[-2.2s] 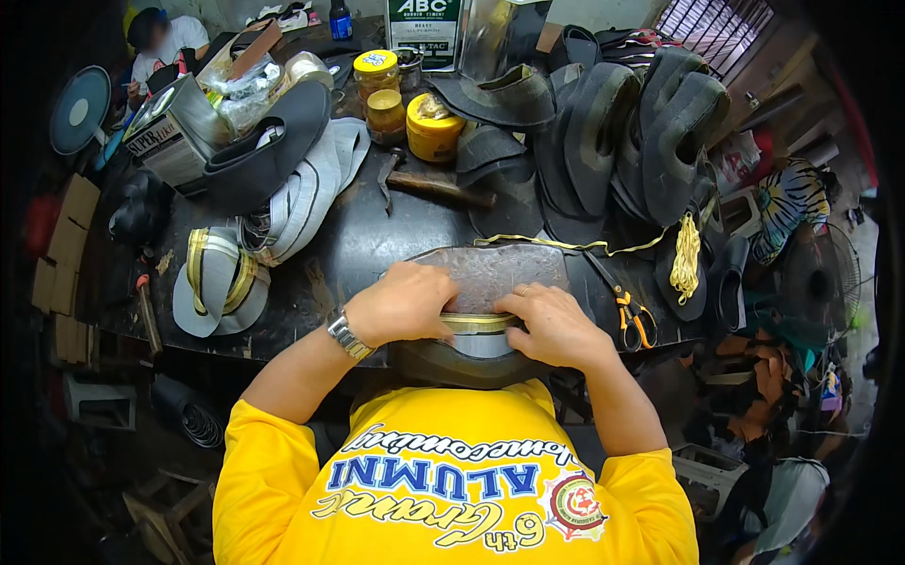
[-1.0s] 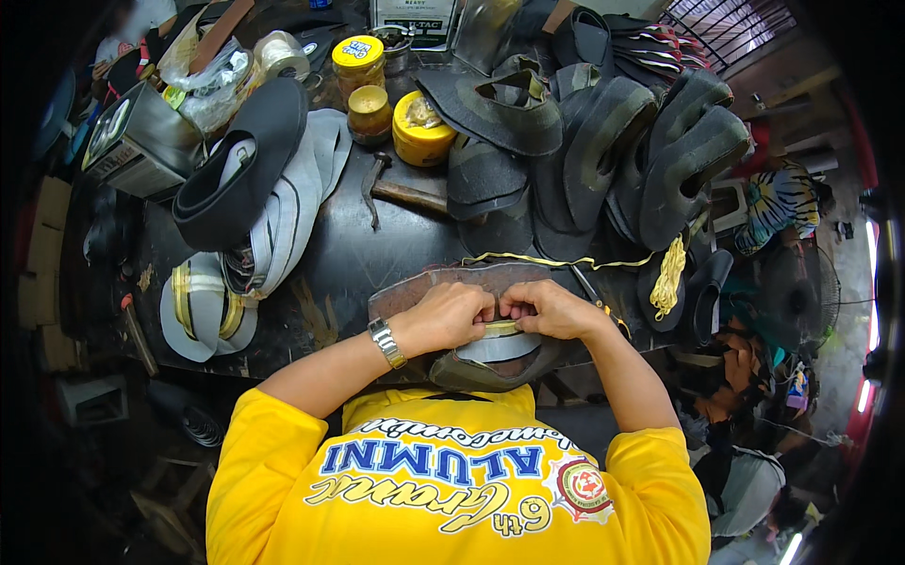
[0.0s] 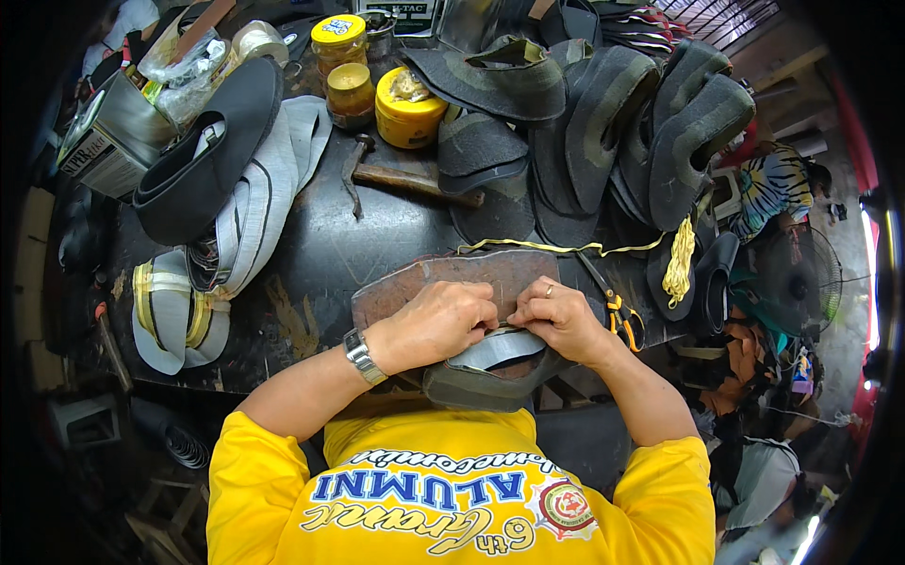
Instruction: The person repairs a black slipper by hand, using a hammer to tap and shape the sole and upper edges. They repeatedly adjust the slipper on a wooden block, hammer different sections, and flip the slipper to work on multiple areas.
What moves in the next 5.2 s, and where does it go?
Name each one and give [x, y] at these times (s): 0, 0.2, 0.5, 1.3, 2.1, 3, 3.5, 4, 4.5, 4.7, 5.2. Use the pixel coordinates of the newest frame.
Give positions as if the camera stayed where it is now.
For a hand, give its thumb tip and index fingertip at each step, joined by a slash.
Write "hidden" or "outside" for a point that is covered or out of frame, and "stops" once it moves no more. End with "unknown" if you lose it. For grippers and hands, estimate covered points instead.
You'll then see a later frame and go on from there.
wooden-handled cobbler hammer: [396, 179] [396, 179] [396, 179] [396, 179] [539, 283] [584, 344] [533, 348] [555, 346] [550, 355] [522, 352] [509, 355]
left hand: [482, 331]/[491, 323] [482, 332]/[491, 324] [482, 328]/[489, 322] [484, 325]/[497, 317] [486, 323]/[502, 316] [473, 332]/[479, 324] [465, 326]/[471, 317] [458, 334]/[470, 324] [459, 334]/[470, 322] [447, 336]/[454, 324] [448, 336]/[455, 328]
right hand: [521, 325]/[513, 318] [523, 327]/[510, 320] [527, 335]/[507, 322] [460, 248]/[436, 209] [531, 329]/[530, 269] [554, 383]/[558, 347] [532, 386]/[535, 348] [548, 386]/[552, 351] [537, 387]/[540, 349] [523, 383]/[525, 339] [520, 391]/[519, 352]

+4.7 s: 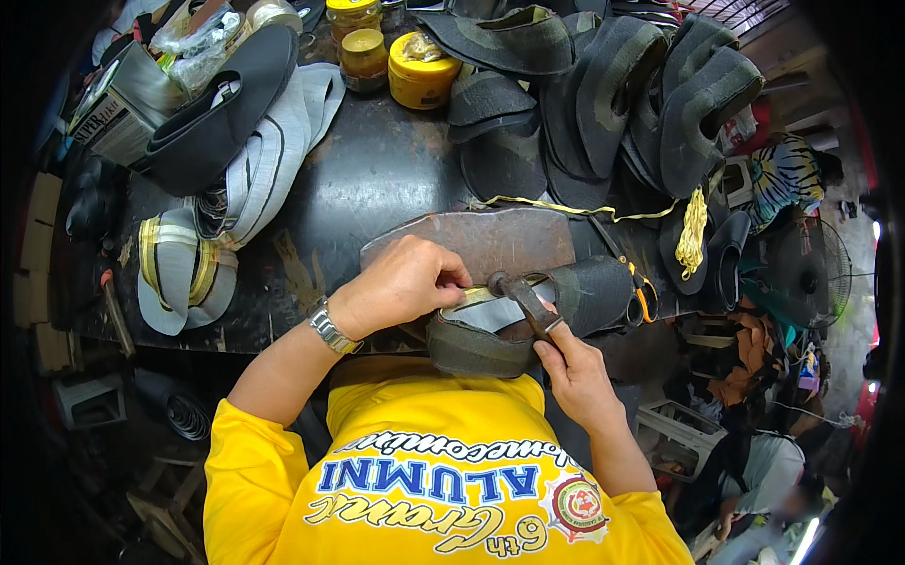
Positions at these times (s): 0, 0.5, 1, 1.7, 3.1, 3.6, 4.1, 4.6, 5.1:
black slipper upper with grey lining: [509, 322] [501, 325] [499, 324] [502, 328] [472, 342] [497, 337] [502, 342] [488, 351] [494, 347]
wooden-handled cobbler hammer: [534, 311] [521, 313] [519, 313] [538, 318] [530, 196] [546, 225] [546, 225] [546, 225] [544, 210]
left hand: [457, 295]/[464, 283] [459, 295]/[466, 287] [445, 302]/[448, 293] [443, 305]/[446, 301] [426, 271]/[421, 269] [464, 296]/[461, 226] [436, 306]/[461, 242] [435, 305]/[437, 286] [465, 276]/[460, 263]
right hand: [535, 348]/[538, 300] [531, 355]/[531, 314] [526, 348]/[527, 303] [530, 359]/[531, 314] [552, 222]/[554, 189] [516, 262]/[514, 232] [544, 275]/[538, 248] [531, 302]/[536, 256] [553, 238]/[562, 199]

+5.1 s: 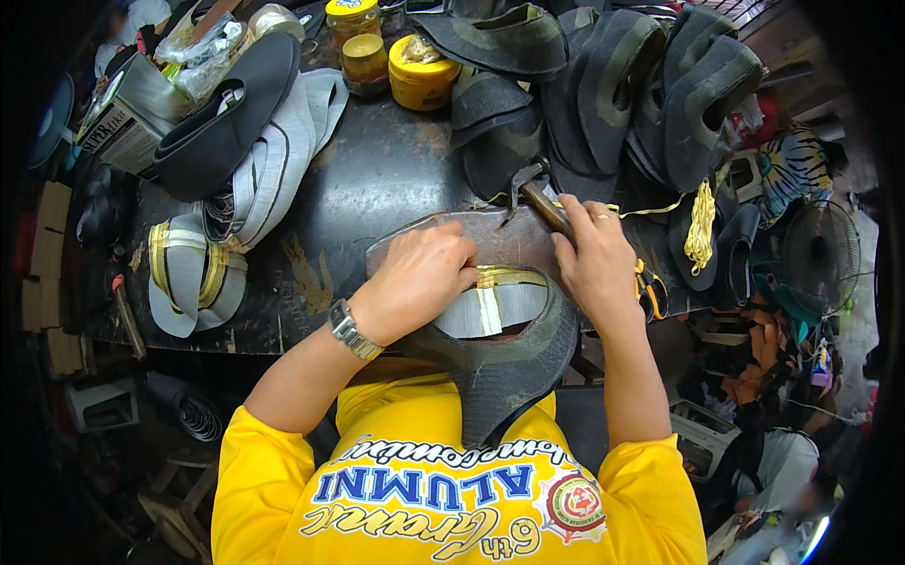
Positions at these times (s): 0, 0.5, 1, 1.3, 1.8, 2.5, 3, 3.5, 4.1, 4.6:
black slipper upper with grey lining: [502, 346] [502, 341] [497, 341] [497, 339] [501, 339] [485, 349] [481, 350] [477, 351] [474, 353] [470, 357]
wooden-handled cobbler hammer: [546, 206] [584, 226] [548, 271] [531, 264] [566, 251] [516, 271] [511, 280] [493, 285] [491, 290] [484, 294]
left hand: [472, 276]/[467, 263] [477, 275]/[477, 258] [473, 281]/[478, 271] [473, 281]/[479, 270] [471, 278]/[474, 268] [461, 287]/[464, 277] [455, 287]/[454, 277] [452, 293]/[453, 285] [439, 295]/[439, 280] [440, 291]/[438, 290]
right hand: [559, 235]/[567, 196] [585, 276]/[582, 226] [556, 322]/[554, 272] [543, 313]/[537, 266] [554, 311]/[559, 261] [542, 323]/[545, 279] [530, 326]/[526, 276] [528, 332]/[518, 282] stops

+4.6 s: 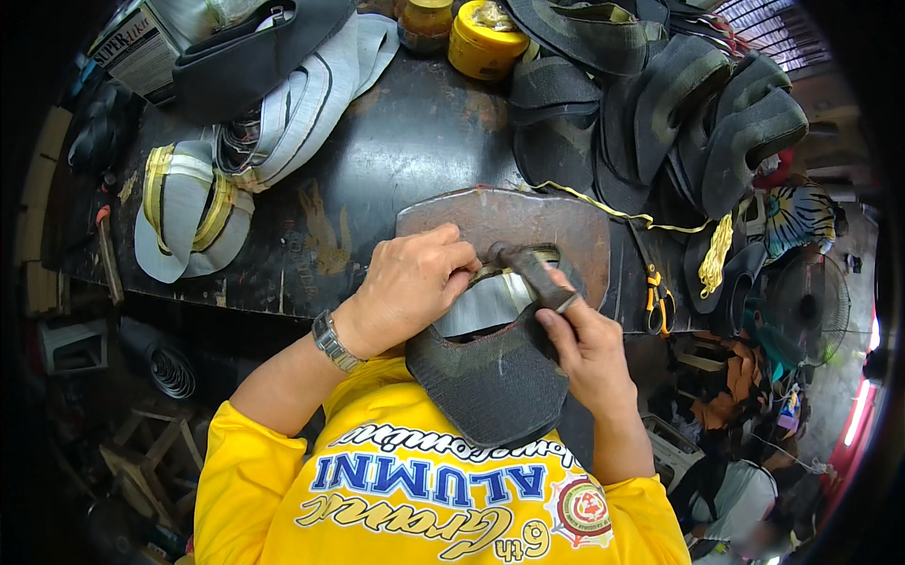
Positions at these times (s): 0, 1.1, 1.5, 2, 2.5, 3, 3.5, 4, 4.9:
black slipper upper with grey lining: [489, 343] [481, 352] [483, 349] [478, 352] [474, 352] [473, 347] [469, 351] [469, 352] [445, 358]
wooden-handled cobbler hammer: [540, 282] [559, 295] [521, 291] [516, 292] [513, 293] [509, 293] [503, 301] [499, 298] [496, 313]
left hand: [467, 270]/[466, 268] [457, 280]/[457, 276] [454, 279]/[452, 273] [437, 286]/[444, 275] [441, 288]/[446, 280] [427, 293]/[426, 286] [427, 304]/[430, 297] [428, 310]/[432, 289] [415, 313]/[423, 299]
right hand: [546, 326]/[548, 279] [541, 327]/[541, 280] [531, 329]/[531, 274] [524, 328]/[523, 271] [525, 330]/[519, 282] [515, 330]/[514, 277] [515, 342]/[515, 294] [508, 339]/[504, 284] [508, 344]/[499, 292]

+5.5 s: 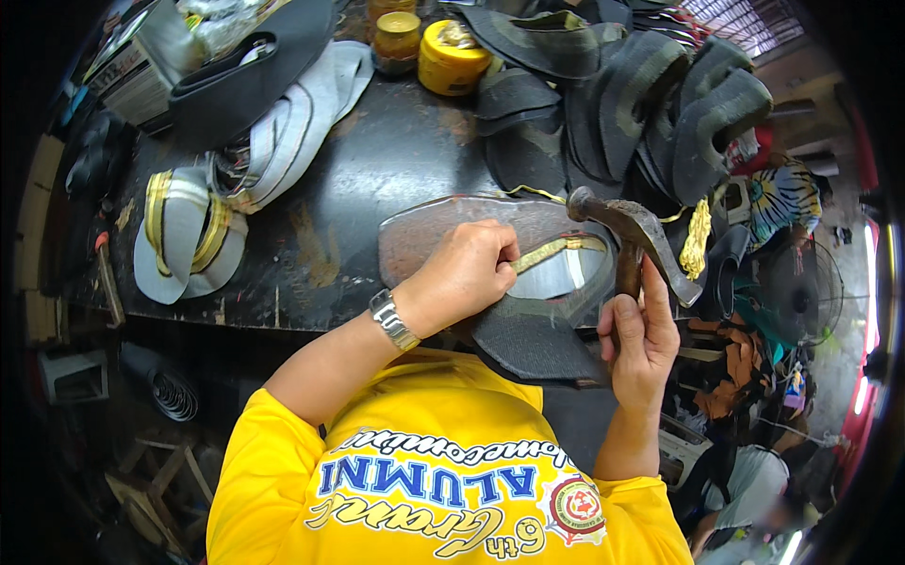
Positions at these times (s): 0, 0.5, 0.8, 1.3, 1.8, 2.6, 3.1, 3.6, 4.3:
black slipper upper with grey lining: [540, 308] [510, 307] [503, 304] [500, 310] [495, 313] [497, 312] [493, 305] [488, 306] [484, 310]
wooden-handled cobbler hammer: [631, 251] [558, 271] [559, 274] [562, 277] [551, 284] [538, 289] [538, 288] [535, 291] [549, 293]
left hand: [507, 268]/[510, 256] [493, 276]/[491, 257] [486, 275]/[493, 266] [488, 275]/[493, 271] [479, 279]/[485, 262] [487, 280]/[480, 266] [475, 283]/[476, 274] [471, 278]/[472, 273] [457, 283]/[457, 276]
right hand: [608, 303]/[619, 254] [563, 305]/[568, 260] [561, 308]/[564, 264] [564, 316]/[571, 276] [553, 315]/[559, 270] [539, 323]/[545, 278] [535, 323]/[542, 277] [536, 328]/[541, 286] [534, 327]/[547, 279]

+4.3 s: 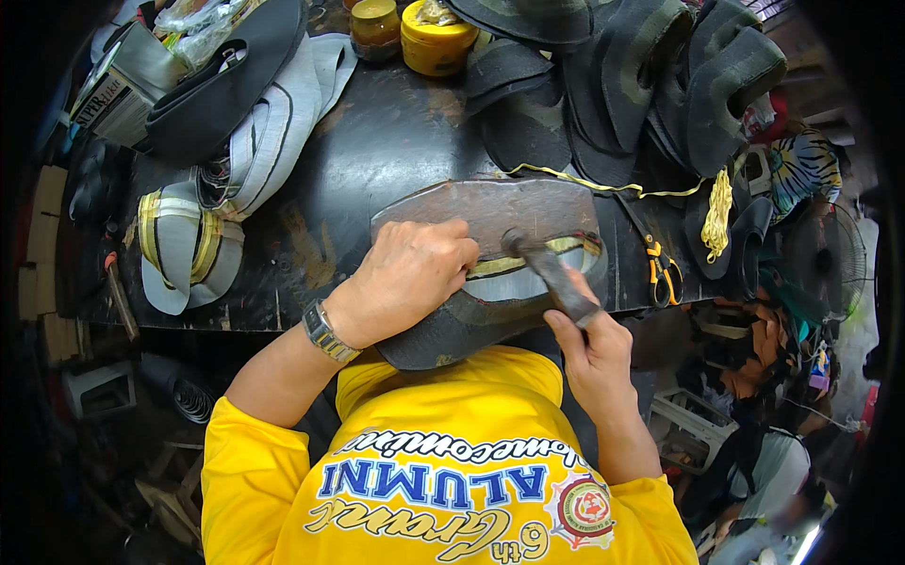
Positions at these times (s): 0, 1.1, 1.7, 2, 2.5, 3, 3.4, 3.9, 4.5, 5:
black slipper upper with grey lining: [488, 301] [508, 264] [520, 227] [519, 228] [525, 222] [514, 213] [512, 211] [512, 216] stops
wooden-handled cobbler hammer: [557, 280] [656, 304] [578, 286] [565, 285] [563, 282] [577, 271] [600, 271] [550, 271] stops
left hand: [460, 272]/[460, 265] [454, 265]/[469, 235] [450, 250]/[465, 222] [492, 350]/[511, 343] [493, 251]/[489, 236] [498, 261]/[502, 256] [499, 260]/[501, 255] [482, 255]/[481, 238] [484, 261]/[488, 259] [484, 260]/[486, 255]
right hand: [543, 316]/[554, 265] [608, 352]/[630, 269] [565, 321]/[576, 280] [561, 319]/[570, 271] [561, 317]/[567, 273] [568, 315]/[578, 267] [562, 312]/[569, 262] [551, 307]/[559, 257] [552, 312]/[555, 264] [560, 315]/[568, 257]

